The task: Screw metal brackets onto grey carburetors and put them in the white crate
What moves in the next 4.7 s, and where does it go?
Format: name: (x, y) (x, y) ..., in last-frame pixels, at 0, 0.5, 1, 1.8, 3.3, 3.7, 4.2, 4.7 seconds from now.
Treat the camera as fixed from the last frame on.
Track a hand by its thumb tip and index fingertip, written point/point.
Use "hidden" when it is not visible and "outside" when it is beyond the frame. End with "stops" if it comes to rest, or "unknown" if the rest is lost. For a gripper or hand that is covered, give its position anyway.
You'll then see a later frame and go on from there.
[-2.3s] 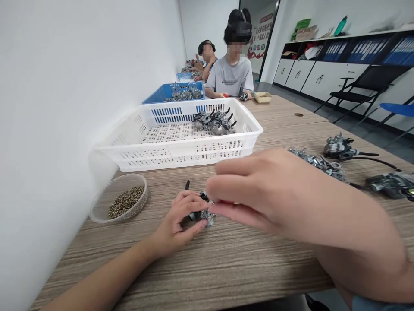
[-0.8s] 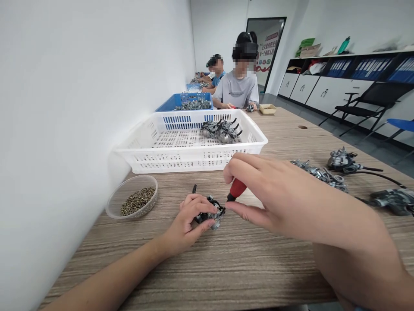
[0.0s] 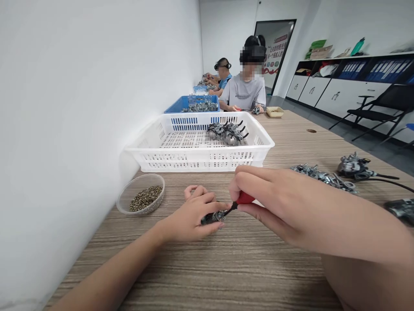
red-handled screwdriver: (239, 201) (238, 201) (236, 199) (235, 196) (238, 190) (230, 192) (238, 200) (233, 191)
left hand: (223, 225)/(230, 214) (230, 228)/(229, 217) (231, 228)/(225, 213) (231, 227)/(226, 210) (223, 225)/(219, 211) (222, 223)/(224, 212) (222, 224)/(225, 211) (224, 223)/(219, 209)
right hand: (244, 202)/(245, 209) (240, 205)/(246, 210) (248, 202)/(241, 205) (229, 199)/(238, 198) (234, 194)/(234, 195) (226, 196)/(220, 195) (240, 204)/(229, 207) (214, 195)/(232, 191)

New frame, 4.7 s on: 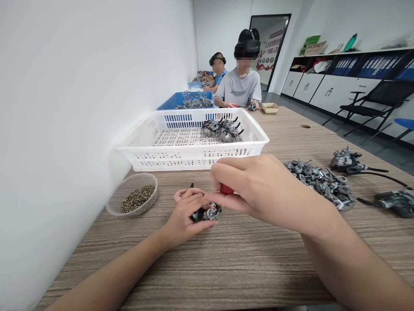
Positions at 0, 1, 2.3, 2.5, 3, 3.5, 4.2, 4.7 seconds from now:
red-handled screwdriver: (224, 190) (226, 198) (230, 190) (227, 189) (232, 193) (228, 195) (224, 193) (220, 190)
left hand: (218, 223)/(214, 207) (218, 223)/(209, 210) stops
right hand: (204, 195)/(224, 190) (233, 196)/(225, 203) (231, 193)/(231, 194) (215, 187)/(230, 186) (242, 196)/(227, 200) (236, 199)/(223, 199) (224, 201)/(221, 194) (211, 195)/(214, 184)

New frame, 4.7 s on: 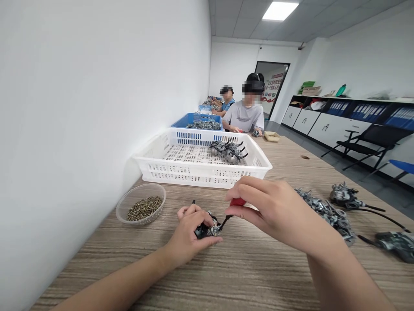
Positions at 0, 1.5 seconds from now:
right hand: (227, 209)/(229, 200) (225, 210)/(230, 210)

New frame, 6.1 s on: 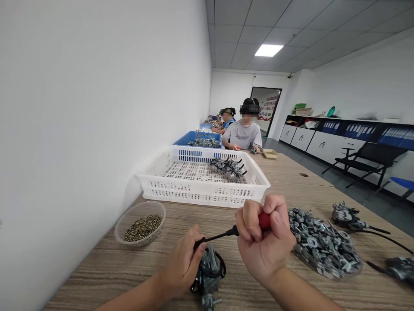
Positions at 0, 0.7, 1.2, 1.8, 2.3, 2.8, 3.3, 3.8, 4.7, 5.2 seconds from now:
grey carburetor with black hoses: (209, 275) (209, 275) (209, 273) (208, 271) (207, 269) (205, 272) (207, 263) (205, 259) (208, 261) (210, 258)
red-handled screwdriver: (243, 228) (239, 224) (226, 216) (228, 208) (284, 203) (319, 270) (313, 294) (303, 303) (298, 297) (295, 298)
left hand: (201, 244)/(206, 246) (202, 244)/(206, 245) (199, 240)/(203, 240) (200, 237)/(202, 240) (201, 236)/(201, 243) (201, 233)/(197, 244) (201, 228)/(199, 224) (197, 242)/(194, 238) (204, 271)/(191, 265) (201, 272)/(194, 262)
right hand: (271, 205)/(268, 216) (262, 198)/(259, 210) (242, 193)/(231, 203) (225, 198)/(229, 203) (279, 178)/(284, 191) (311, 234)/(313, 236) (302, 279)/(304, 268) (284, 288)/(285, 288) (278, 286)/(280, 284) (276, 289)/(279, 286)

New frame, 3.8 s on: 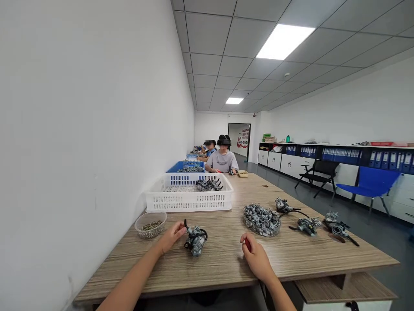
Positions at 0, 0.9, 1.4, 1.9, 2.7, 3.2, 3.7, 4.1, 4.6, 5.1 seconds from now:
left hand: (190, 228)/(187, 230) (195, 244)/(186, 245) (193, 247)/(188, 245) (192, 249)/(189, 245) (192, 249)/(188, 245) (192, 250)/(187, 247) (192, 251)/(187, 249) (192, 249)/(187, 247) (193, 248)/(186, 247) (193, 248)/(188, 242)

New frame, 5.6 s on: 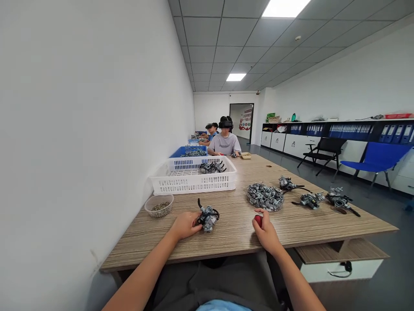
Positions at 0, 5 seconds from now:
grey carburetor with black hoses: (208, 219) (216, 167)
left hand: (202, 225)/(199, 220) (218, 173)/(216, 170)

